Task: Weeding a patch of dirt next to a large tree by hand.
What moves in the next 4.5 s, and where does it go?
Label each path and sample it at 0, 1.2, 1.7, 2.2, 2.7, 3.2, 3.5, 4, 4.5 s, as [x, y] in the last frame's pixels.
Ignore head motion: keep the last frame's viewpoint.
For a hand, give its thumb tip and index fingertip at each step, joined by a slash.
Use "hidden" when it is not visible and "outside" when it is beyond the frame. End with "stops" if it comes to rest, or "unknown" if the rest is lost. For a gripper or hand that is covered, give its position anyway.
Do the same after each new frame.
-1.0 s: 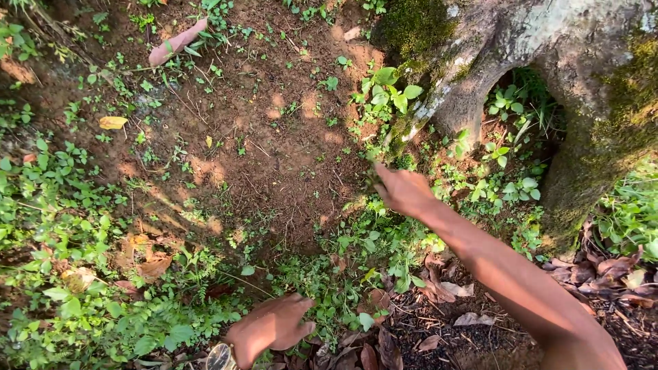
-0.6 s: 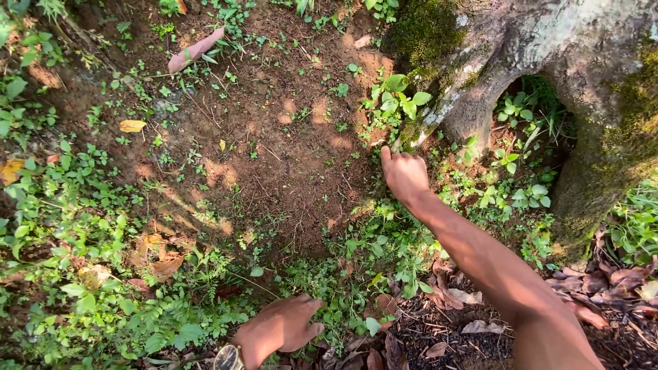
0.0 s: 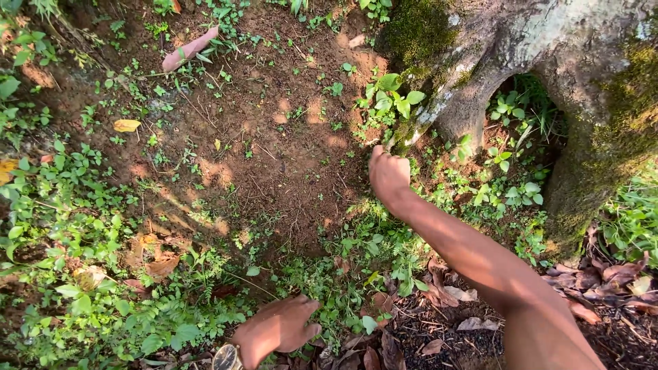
leafy green weed clump: [353, 245] [353, 245] [353, 245] [353, 245] [361, 265] [368, 332] [367, 350] stops
small green weed tuft: [376, 173] [379, 182] [367, 230] hidden hidden hidden hidden hidden hidden
left hand: [318, 327]/[317, 304] [313, 330]/[313, 308] [326, 329]/[325, 307] [342, 261]/[325, 270] [352, 255]/[357, 259] [363, 295]/[363, 313] [300, 249]/[319, 253] [354, 297]/[353, 314] [303, 264]/[280, 269]
right hand: [379, 161]/[383, 150] [380, 180]/[384, 180] [374, 225]/[376, 221] [355, 234]/[373, 230] [384, 283]/[388, 284] [353, 238]/[348, 246] [350, 220]/[344, 236] [337, 271]/[346, 261] [363, 237]/[375, 247]

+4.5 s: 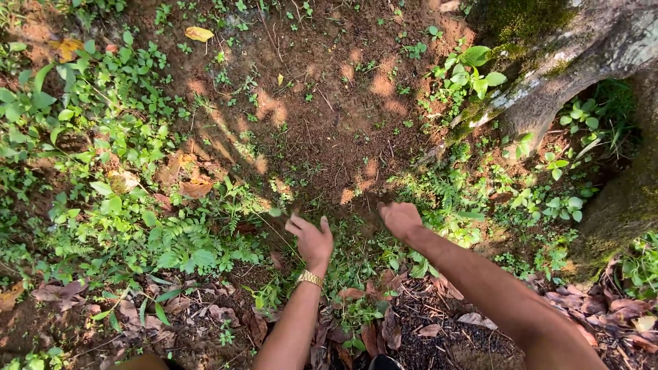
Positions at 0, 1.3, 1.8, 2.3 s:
left hand: [322, 217]/[297, 216] [343, 252]/[341, 262] [333, 245]/[331, 255] [282, 206]/[310, 209]
right hand: [383, 206]/[391, 219] [357, 198]/[356, 196] [383, 191]/[402, 190] [388, 195]/[388, 205]

